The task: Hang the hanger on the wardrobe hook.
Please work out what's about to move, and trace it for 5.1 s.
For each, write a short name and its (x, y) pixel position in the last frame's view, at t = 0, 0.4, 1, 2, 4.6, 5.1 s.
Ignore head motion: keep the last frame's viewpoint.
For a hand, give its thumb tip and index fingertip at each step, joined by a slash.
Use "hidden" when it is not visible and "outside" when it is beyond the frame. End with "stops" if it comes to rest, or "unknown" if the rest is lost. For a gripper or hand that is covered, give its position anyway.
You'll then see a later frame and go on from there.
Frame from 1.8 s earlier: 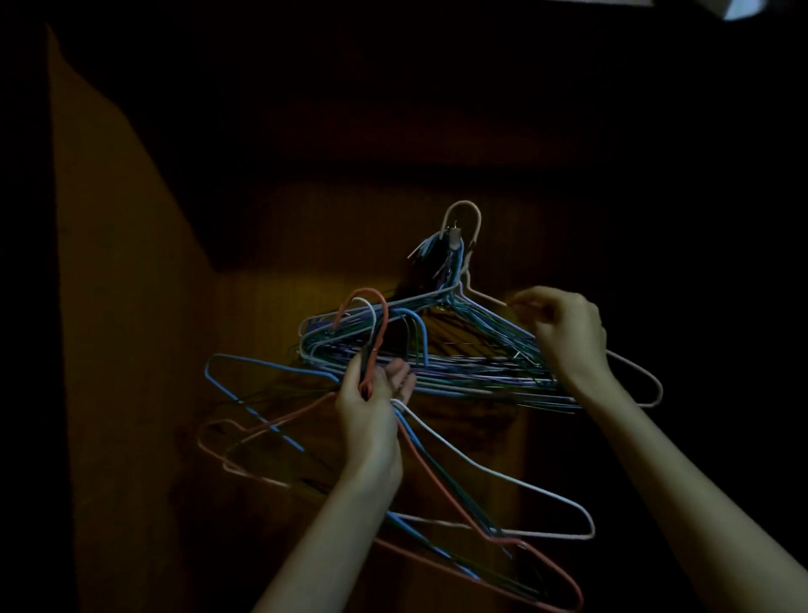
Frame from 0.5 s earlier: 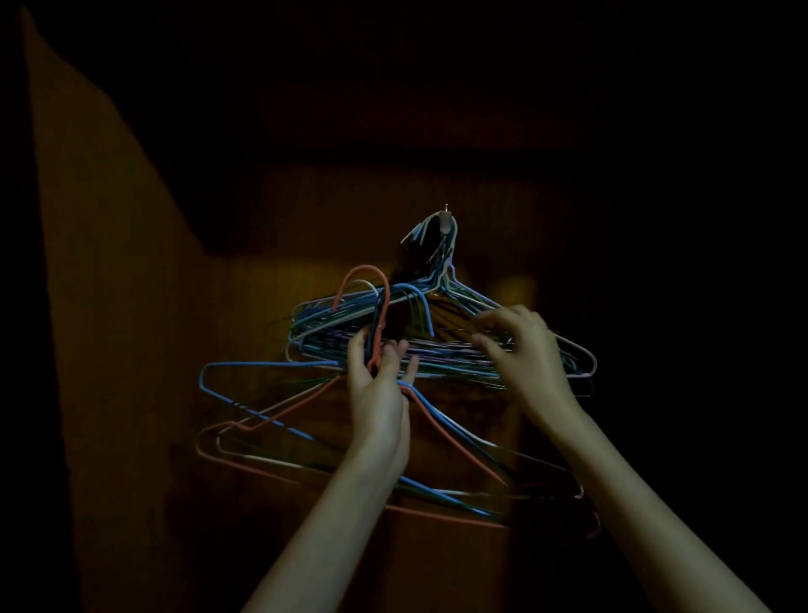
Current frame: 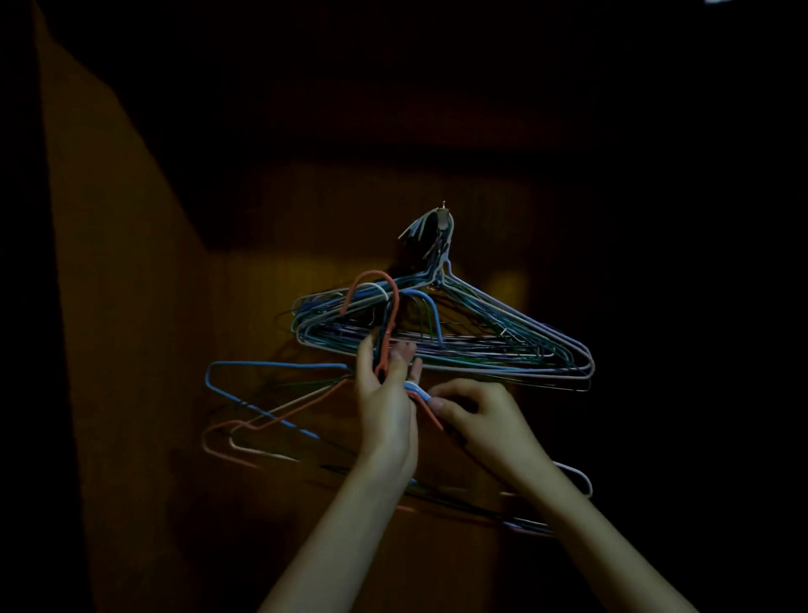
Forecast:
white wire hanger: (398, 440) (433, 415) (463, 328) (435, 332) stops
blue wire hanger: (376, 427) (369, 441) (367, 413) (384, 403) hidden hidden
dark green wire hanger: (384, 441) (381, 454) (377, 430) (392, 422) hidden hidden
coral red hanger: (389, 450) (385, 467) (379, 439) (398, 430) hidden hidden
left hand: (399, 350)/(391, 321) (391, 361)/(374, 330) (378, 341)/(355, 319) (395, 331)/(380, 308) unknown
right hand: (427, 397)/(417, 395) (455, 381)/(454, 381) (486, 282)/(479, 279) (464, 323)/(463, 314) unknown

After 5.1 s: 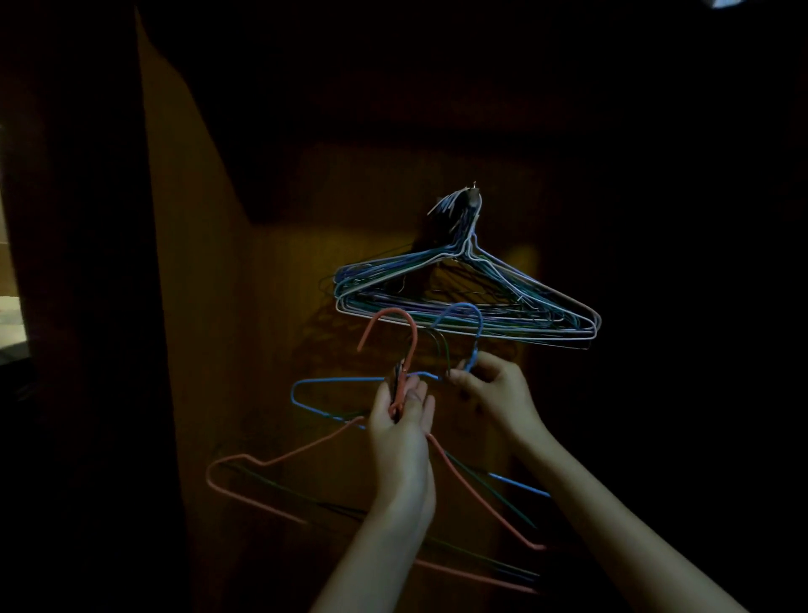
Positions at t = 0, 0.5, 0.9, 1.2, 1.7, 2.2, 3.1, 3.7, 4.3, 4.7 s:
blue wire hanger: hidden (449, 404) (468, 363) (479, 288) (472, 292) (457, 293) stops
dark green wire hanger: hidden (422, 441) (434, 405) (421, 374) (417, 366) (417, 359) (444, 360) (456, 379) (460, 411) (465, 402)
thin black wire hanger: hidden (427, 449) (438, 409) (426, 379) (422, 370) (421, 365) (429, 375) (433, 414) (416, 472) (416, 474)
coral red hanger: hidden (424, 456) (433, 413) (420, 383) (417, 375) (417, 370) (429, 380) (431, 418) (409, 475) (405, 478)

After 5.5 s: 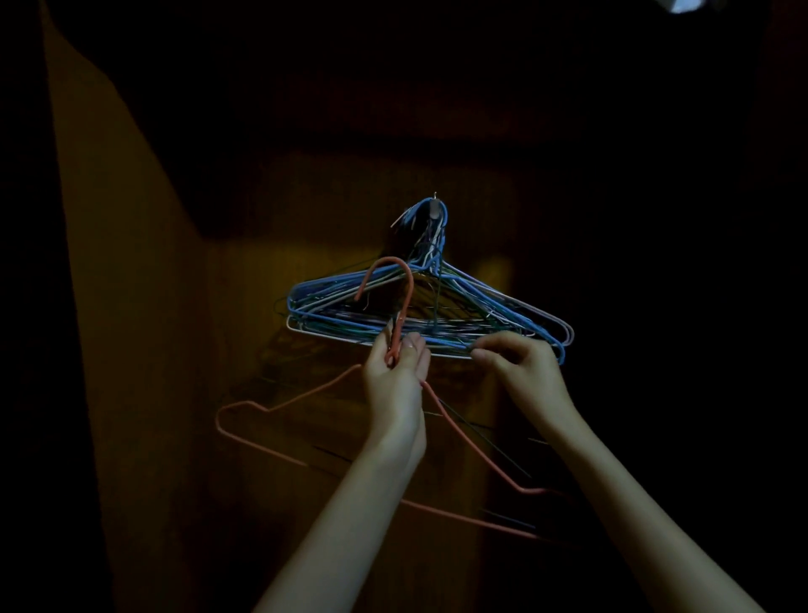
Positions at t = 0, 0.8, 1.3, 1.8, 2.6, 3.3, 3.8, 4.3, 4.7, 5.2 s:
dark green wire hanger: (429, 386) (432, 313) (429, 313) (431, 315) hidden hidden hidden hidden hidden hidden
thin black wire hanger: (398, 436) (394, 389) (395, 384) (402, 400) (413, 420) hidden hidden (424, 419) (460, 314) (436, 314)
coral red hanger: (394, 440) (389, 395) (393, 393) (398, 408) (386, 464) hidden hidden (386, 473) (390, 415) (386, 405)
left hand: (410, 347)/(400, 318) (399, 310)/(384, 291) (397, 307)/(401, 285) (397, 317)/(401, 296) (412, 378)/(406, 340) unknown
right hand: (471, 352)/(465, 347) (462, 283)/(463, 286) (467, 290)/(471, 282) (425, 365)/(417, 365) (411, 362)/(401, 351) unknown

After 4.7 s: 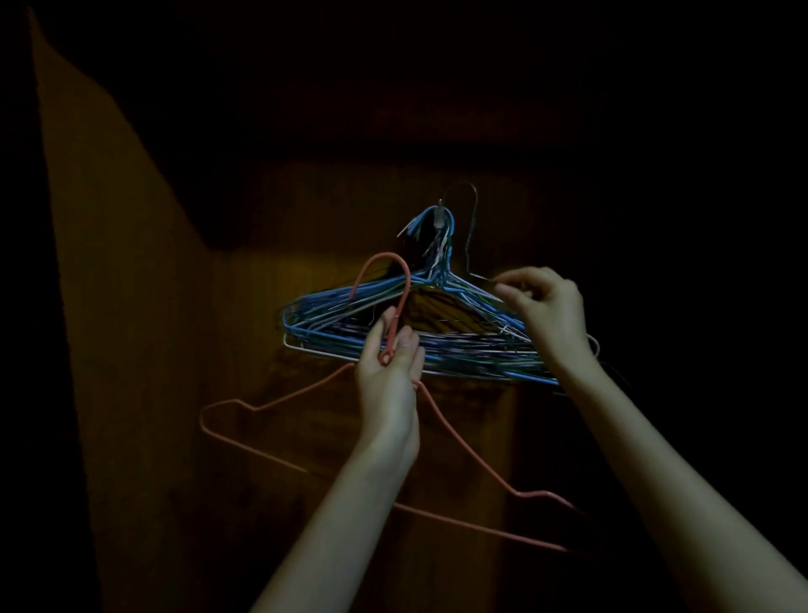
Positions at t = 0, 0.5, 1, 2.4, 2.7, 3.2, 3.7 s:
thin black wire hanger: (467, 331) (443, 330) (440, 336) hidden hidden hidden hidden
coral red hanger: (390, 441) (388, 429) (393, 422) (444, 345) (445, 348) (436, 347) (436, 347)
left hand: (409, 343)/(392, 312) (402, 335)/(385, 305) (399, 328)/(390, 305) (389, 315)/(389, 288) (394, 304)/(385, 268) (391, 310)/(382, 274) (392, 312)/(379, 271)
right hand: (495, 285)/(489, 282) (472, 288)/(467, 289) (471, 313)/(476, 302) (482, 320)/(476, 320) (489, 327)/(499, 321) (478, 323)/(493, 279) (475, 326)/(499, 277)

